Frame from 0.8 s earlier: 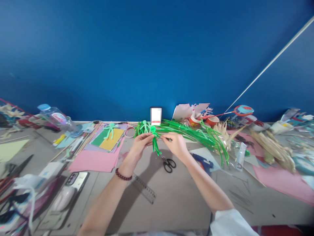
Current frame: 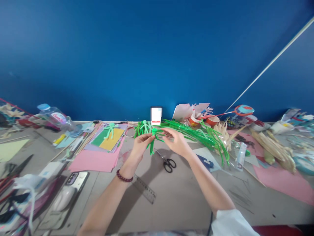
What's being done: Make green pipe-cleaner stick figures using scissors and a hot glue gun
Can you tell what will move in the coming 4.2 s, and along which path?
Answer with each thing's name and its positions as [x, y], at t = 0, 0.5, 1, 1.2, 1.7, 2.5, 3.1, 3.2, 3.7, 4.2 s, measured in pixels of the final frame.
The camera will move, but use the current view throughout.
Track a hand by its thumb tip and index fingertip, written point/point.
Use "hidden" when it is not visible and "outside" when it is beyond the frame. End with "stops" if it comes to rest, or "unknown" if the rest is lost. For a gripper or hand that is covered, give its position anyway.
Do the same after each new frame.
green pipe-cleaner stick figure: [154, 139] [156, 140] [157, 141] [159, 141] [159, 144] [160, 143] [161, 145] [162, 145] [161, 143] [161, 142]
left hand: [156, 137]/[154, 136] [158, 142]/[159, 144] [158, 143]/[160, 145] [160, 143]/[160, 145] [159, 144]/[160, 145] [158, 143]/[159, 145] [162, 145]/[161, 148] [162, 145]/[161, 149] [160, 144]/[160, 145] [159, 143]/[161, 144]
right hand: [164, 137]/[160, 130] [162, 140]/[156, 132] [162, 140]/[156, 135] [164, 142]/[156, 136] [163, 145]/[159, 142] [163, 144]/[159, 138] [164, 144]/[160, 139] [165, 146]/[160, 139] [166, 141]/[161, 138] [164, 142]/[161, 135]

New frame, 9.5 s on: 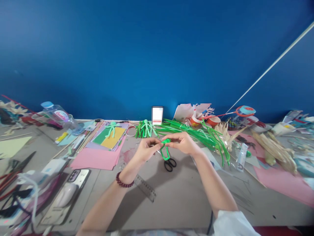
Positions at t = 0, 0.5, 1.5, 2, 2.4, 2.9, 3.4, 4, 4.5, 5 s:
green pipe-cleaner stick figure: [164, 144] [165, 144] [160, 138] [159, 142] [159, 143] [161, 145] [161, 143] [159, 142] [159, 140] [160, 136]
left hand: [164, 144]/[162, 147] [164, 144]/[162, 148] [156, 135]/[159, 134] [158, 141]/[156, 139] [160, 140]/[156, 143] [161, 143]/[159, 144] [160, 141]/[157, 141] [159, 140]/[157, 141] [159, 140]/[157, 138] [156, 141]/[158, 143]
right hand: [166, 145]/[162, 140] [165, 144]/[161, 140] [163, 142]/[163, 142] [163, 141]/[164, 142] [162, 141]/[163, 142] [164, 138]/[165, 139] [163, 139]/[163, 139] [163, 139]/[162, 140] [163, 138]/[161, 136] [168, 138]/[163, 139]

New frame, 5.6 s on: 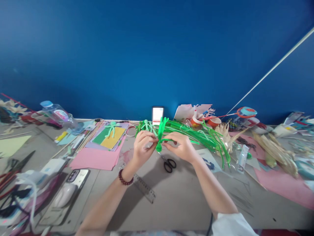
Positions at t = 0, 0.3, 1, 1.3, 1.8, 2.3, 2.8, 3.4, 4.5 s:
green pipe-cleaner stick figure: [160, 138] [161, 136] [159, 141] [159, 141] [157, 142] [161, 147] stops
left hand: [156, 141]/[156, 143] [158, 141]/[159, 140] [157, 137]/[156, 139] [158, 138]/[157, 139] [156, 139]/[156, 140] [162, 143]/[161, 144] [163, 142]/[160, 144] [164, 146]/[162, 145] [165, 146]/[162, 146]
right hand: [164, 144]/[163, 141] [164, 141]/[164, 143] [162, 141]/[162, 137] [162, 138]/[161, 138] [164, 138]/[162, 140] [164, 136]/[164, 139] [168, 133]/[167, 139] [166, 143]/[165, 141] [168, 140]/[166, 141]

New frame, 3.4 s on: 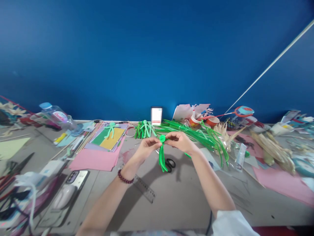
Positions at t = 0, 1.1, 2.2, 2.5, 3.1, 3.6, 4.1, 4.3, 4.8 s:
green pipe-cleaner stick figure: [162, 147] [161, 147] [160, 147] [159, 147] [156, 143] [158, 142] stops
left hand: [163, 146]/[160, 145] [164, 146]/[161, 145] [162, 144]/[159, 146] [161, 143]/[159, 146] [156, 138]/[154, 142] [155, 138]/[155, 139] [158, 139]/[156, 140] [159, 139]/[156, 141] [153, 136]/[156, 138]
right hand: [164, 143]/[164, 141] [167, 139]/[164, 141] [164, 138]/[164, 139] [163, 139]/[162, 140] [161, 140]/[160, 141] [163, 138]/[162, 139] [160, 140]/[158, 132] [161, 138]/[159, 138] [162, 137]/[160, 138]

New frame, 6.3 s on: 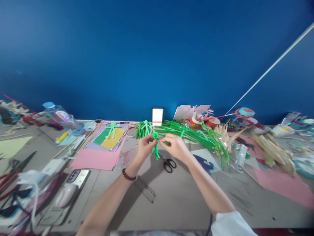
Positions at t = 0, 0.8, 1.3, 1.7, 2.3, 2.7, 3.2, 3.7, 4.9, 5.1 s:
right hand: [162, 142]/[160, 143] [165, 138]/[165, 140] [161, 142]/[162, 144] [165, 138]/[165, 139] [163, 140]/[163, 142] [166, 137]/[165, 139] [162, 141]/[162, 143] [165, 138]/[165, 139] [163, 140]/[163, 142] [164, 137]/[164, 139]

